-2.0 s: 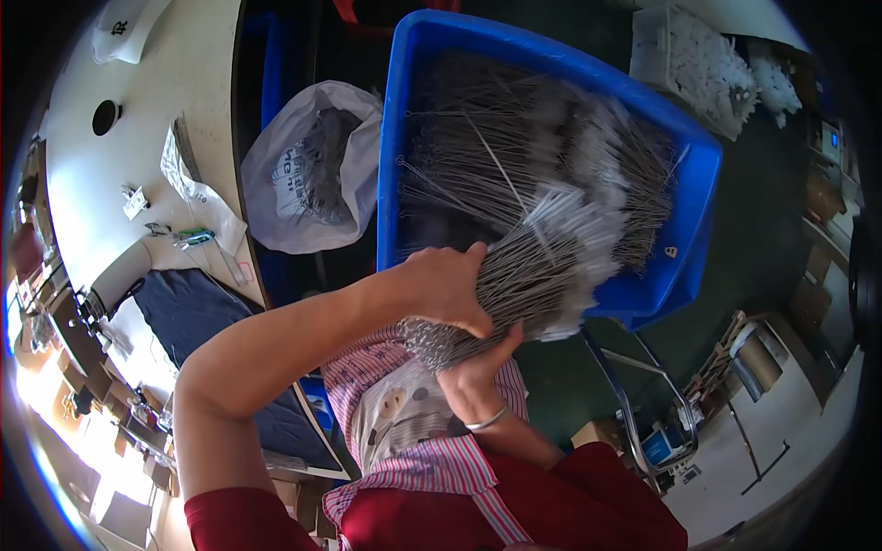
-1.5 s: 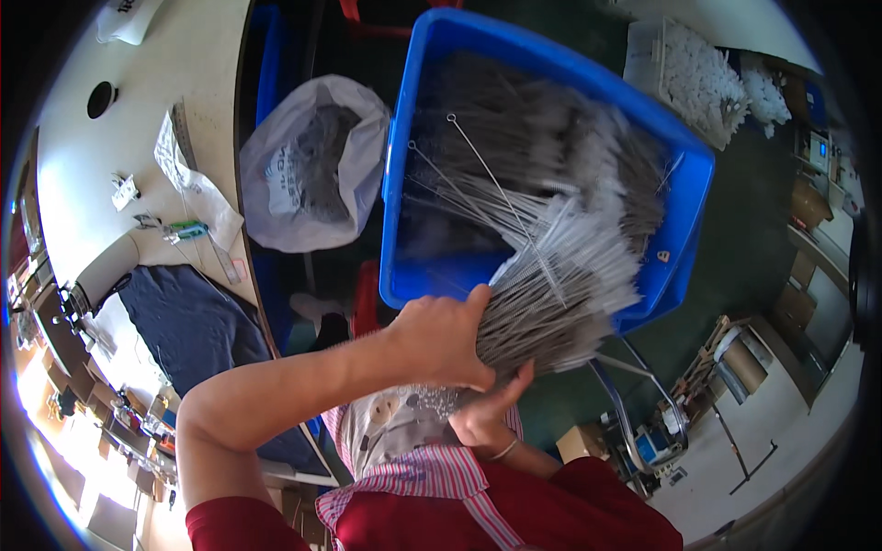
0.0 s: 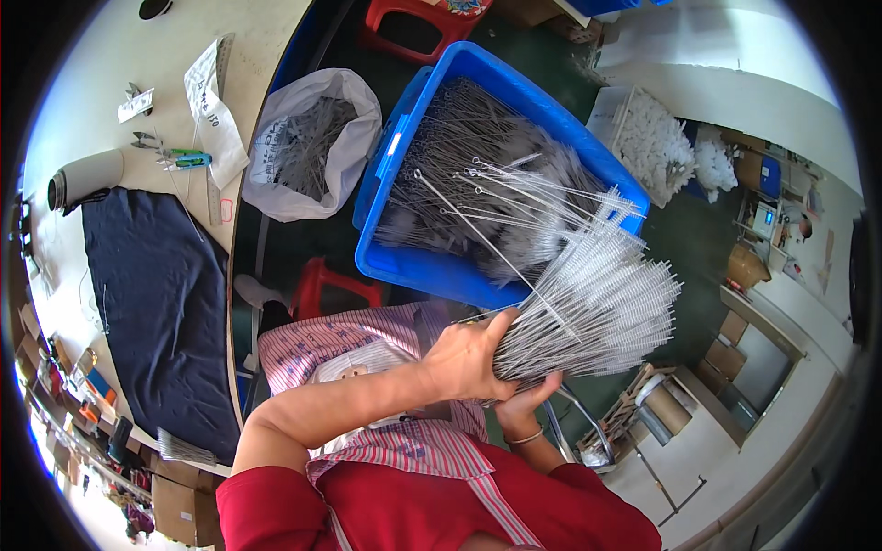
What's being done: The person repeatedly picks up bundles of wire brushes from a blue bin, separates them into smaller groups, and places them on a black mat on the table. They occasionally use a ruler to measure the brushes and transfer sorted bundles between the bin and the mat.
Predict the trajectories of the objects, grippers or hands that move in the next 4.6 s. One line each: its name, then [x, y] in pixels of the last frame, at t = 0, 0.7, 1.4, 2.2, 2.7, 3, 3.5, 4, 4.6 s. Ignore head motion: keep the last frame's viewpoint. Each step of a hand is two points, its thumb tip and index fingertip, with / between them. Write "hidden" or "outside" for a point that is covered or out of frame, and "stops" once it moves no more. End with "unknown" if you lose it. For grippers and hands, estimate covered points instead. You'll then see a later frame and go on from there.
large bundle of wire brushes: [579, 317] [553, 475] [154, 497] [123, 457] [118, 495] [114, 459] [112, 433] [105, 424] [92, 410]
left hand: [508, 380]/[511, 308] [548, 446]/[512, 364] [258, 492]/[216, 441] [149, 422]/[151, 407] [158, 452]/[151, 428] [157, 418]/[148, 399] [161, 393]/[151, 377] [150, 392]/[152, 378] [76, 304]/[67, 295]
right hand: [562, 363]/[530, 322] [615, 404]/[569, 355] [190, 473]/[206, 408] [122, 405]/[135, 385] [141, 429]/[145, 403] [141, 405]/[139, 375] [143, 386]/[137, 357] stops

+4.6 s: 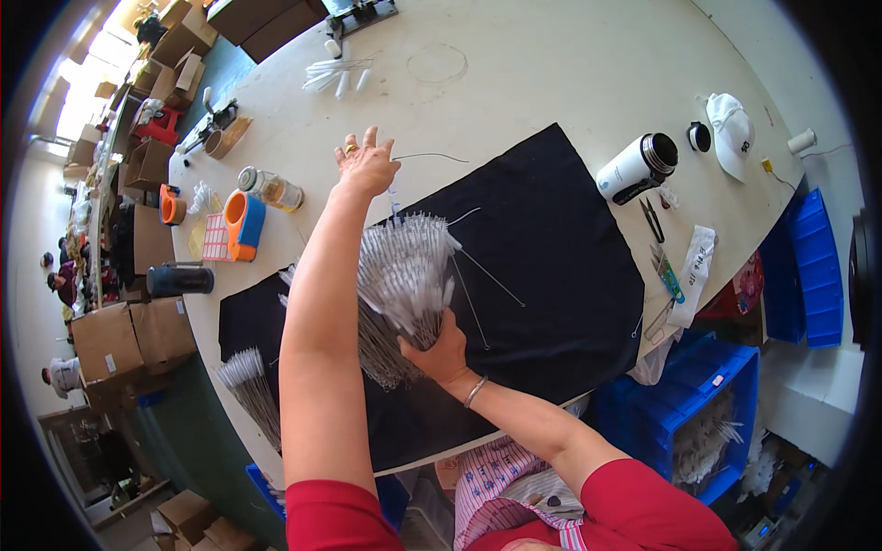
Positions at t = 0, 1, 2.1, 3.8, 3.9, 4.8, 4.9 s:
large bundle of wire brushes: [397, 292] [401, 281] [369, 284] stops
rimless eyeglasses: [407, 186] [449, 110] hidden hidden hidden hidden hidden
left hand: [396, 164]/[391, 142] [422, 102]/[421, 98] [717, 395]/[735, 379] [693, 388]/[713, 368] [694, 389]/[714, 370] [696, 409]/[704, 386] [698, 408]/[704, 384]
right hand: [402, 339]/[435, 304] [409, 317]/[451, 276] [661, 444]/[661, 450] [660, 410]/[647, 407] [662, 409]/[652, 407] [673, 425]/[667, 410] [675, 426]/[669, 410]

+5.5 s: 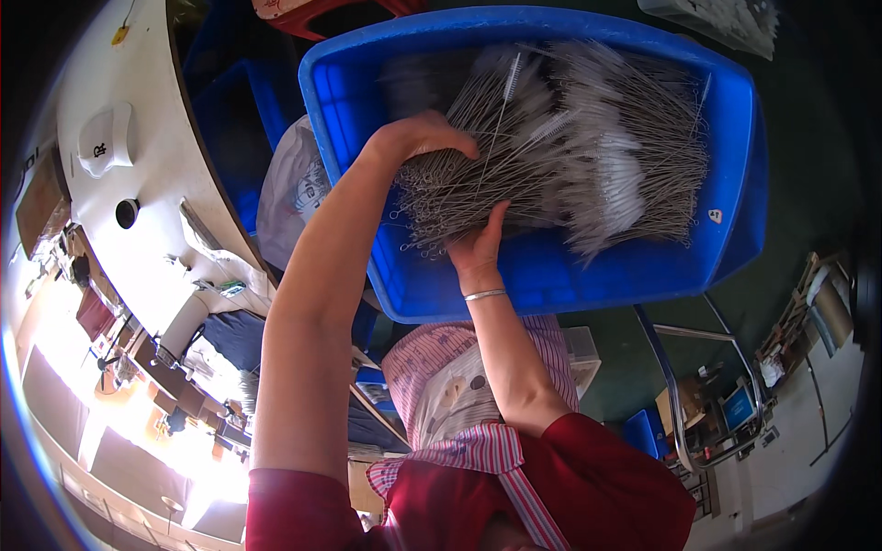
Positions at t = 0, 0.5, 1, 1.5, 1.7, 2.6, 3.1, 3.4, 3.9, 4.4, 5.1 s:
large bundle of wire brushes: [475, 165] [488, 171] [464, 200] [449, 268] [439, 319] [254, 426] [252, 380] [253, 374] [265, 400] stops
left hand: [475, 155]/[460, 150] [471, 175]/[467, 152] [432, 219]/[430, 182] [431, 314]/[416, 267] [428, 346]/[384, 279] [281, 432]/[273, 423] [282, 394]/[282, 395] [286, 398]/[282, 395] [300, 409]/[290, 399] [325, 420]/[319, 424] [301, 409]/[299, 404]
right hand: [511, 197]/[471, 178] [509, 210]/[469, 186] [482, 241]/[433, 220] [507, 302]/[450, 286] [516, 322]/[465, 293] [259, 412]/[262, 402] [258, 365]/[265, 346] [260, 355]/[266, 335] [308, 395]/[298, 384] [308, 405]/[301, 407] [301, 395]/[297, 395]

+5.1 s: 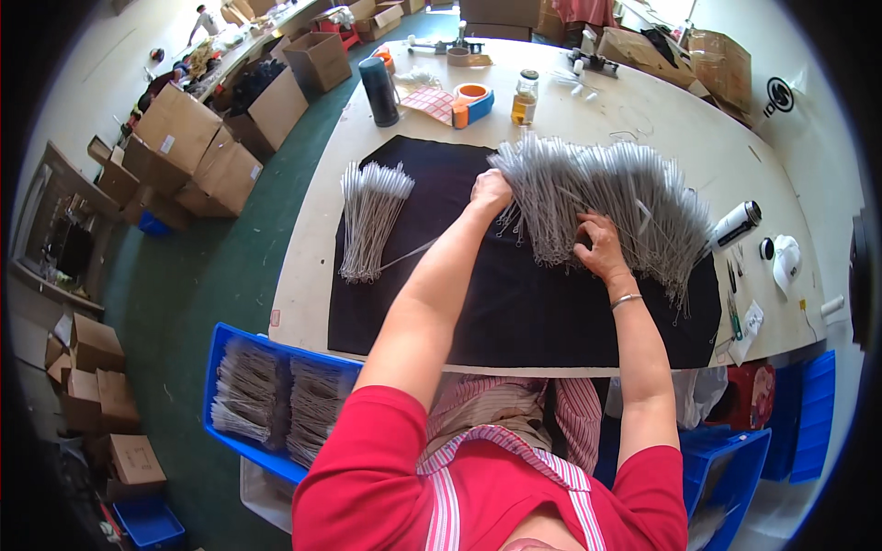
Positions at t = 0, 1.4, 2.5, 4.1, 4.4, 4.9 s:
small bundle of wire brushes: hidden [495, 194] [485, 208] [443, 287] [460, 366] [448, 284]
left hand: [486, 182]/[487, 181] [501, 197]/[495, 215] [493, 208]/[495, 206] [461, 306]/[467, 286] [466, 341]/[475, 367] [471, 279]/[461, 263]
right hand: [574, 241]/[575, 232] [516, 208]/[528, 208] [528, 213]/[531, 199] [500, 273]/[488, 242] [471, 342]/[472, 331] [468, 313]/[478, 238]

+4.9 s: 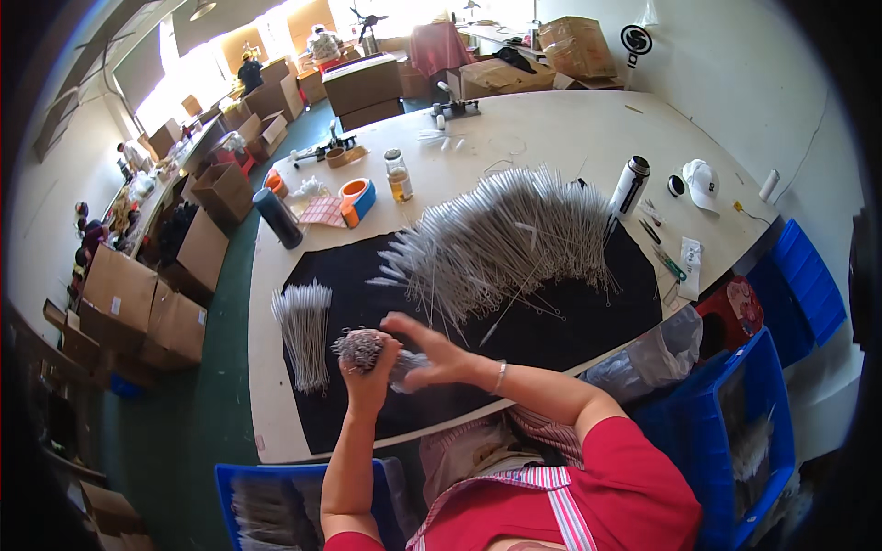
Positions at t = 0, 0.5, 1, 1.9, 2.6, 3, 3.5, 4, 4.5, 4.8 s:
rimless eyeglasses: hidden hidden hidden hidden [439, 178] [408, 450] [529, 488] [686, 530] hidden hidden
small bundle of wire brushes: [383, 358] [401, 351] [391, 347] [388, 327] [358, 339] [377, 438] [378, 503] [418, 503] [395, 429] [388, 382]
left hand: [399, 349]/[387, 338] [401, 321]/[379, 293] [396, 327]/[382, 324] [410, 325]/[397, 323] [369, 293]/[336, 282] [413, 418]/[395, 412] outside outside [446, 488]/[401, 490] [462, 435]/[459, 437]
right hand: [405, 376]/[393, 314] [324, 328]/[302, 295] [404, 259]/[391, 247] [517, 169]/[515, 168] [487, 160]/[474, 153] [505, 309]/[492, 304] [618, 453]/[607, 446] [705, 475]/[707, 480] [740, 472]/[747, 470] [484, 346]/[468, 343]

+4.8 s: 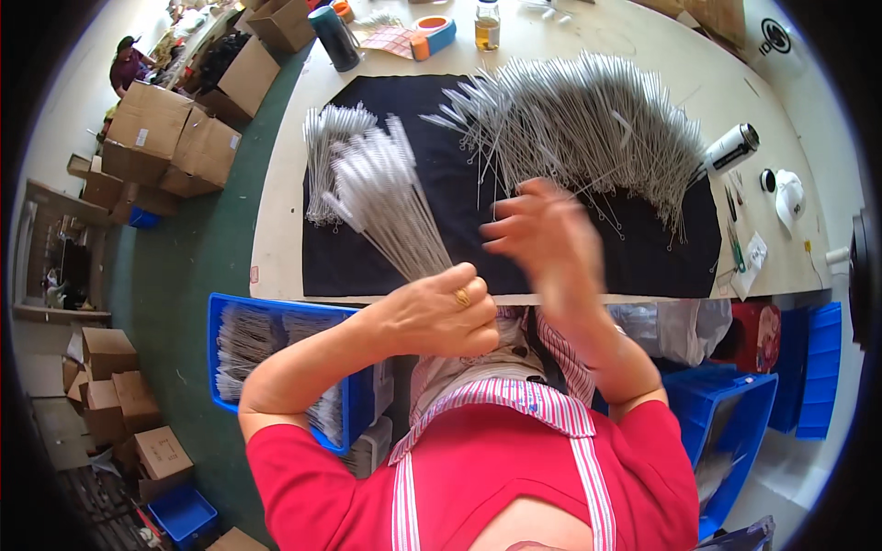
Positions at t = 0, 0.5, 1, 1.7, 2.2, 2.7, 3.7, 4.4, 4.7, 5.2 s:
small bundle of wire brushes: [407, 234] [450, 211] [439, 241] [458, 231] [452, 249] [445, 247] [412, 239] [407, 241] [402, 247] [396, 248]
left hand: [475, 326]/[471, 329] [452, 319]/[452, 264] [473, 286]/[469, 271] [472, 285]/[472, 270] [454, 272]/[466, 272] [479, 307]/[469, 280] [439, 275]/[446, 267] [439, 280]/[437, 260] [431, 287]/[433, 267] [426, 303]/[431, 280]
right hand: [544, 227]/[523, 216] [435, 232]/[435, 222] [430, 219]/[475, 171] [581, 151]/[577, 152] [728, 329]/[724, 329] [574, 261]/[567, 248] [421, 230]/[422, 224] [431, 221]/[436, 227] [434, 225]/[429, 232] [463, 200]/[426, 245]

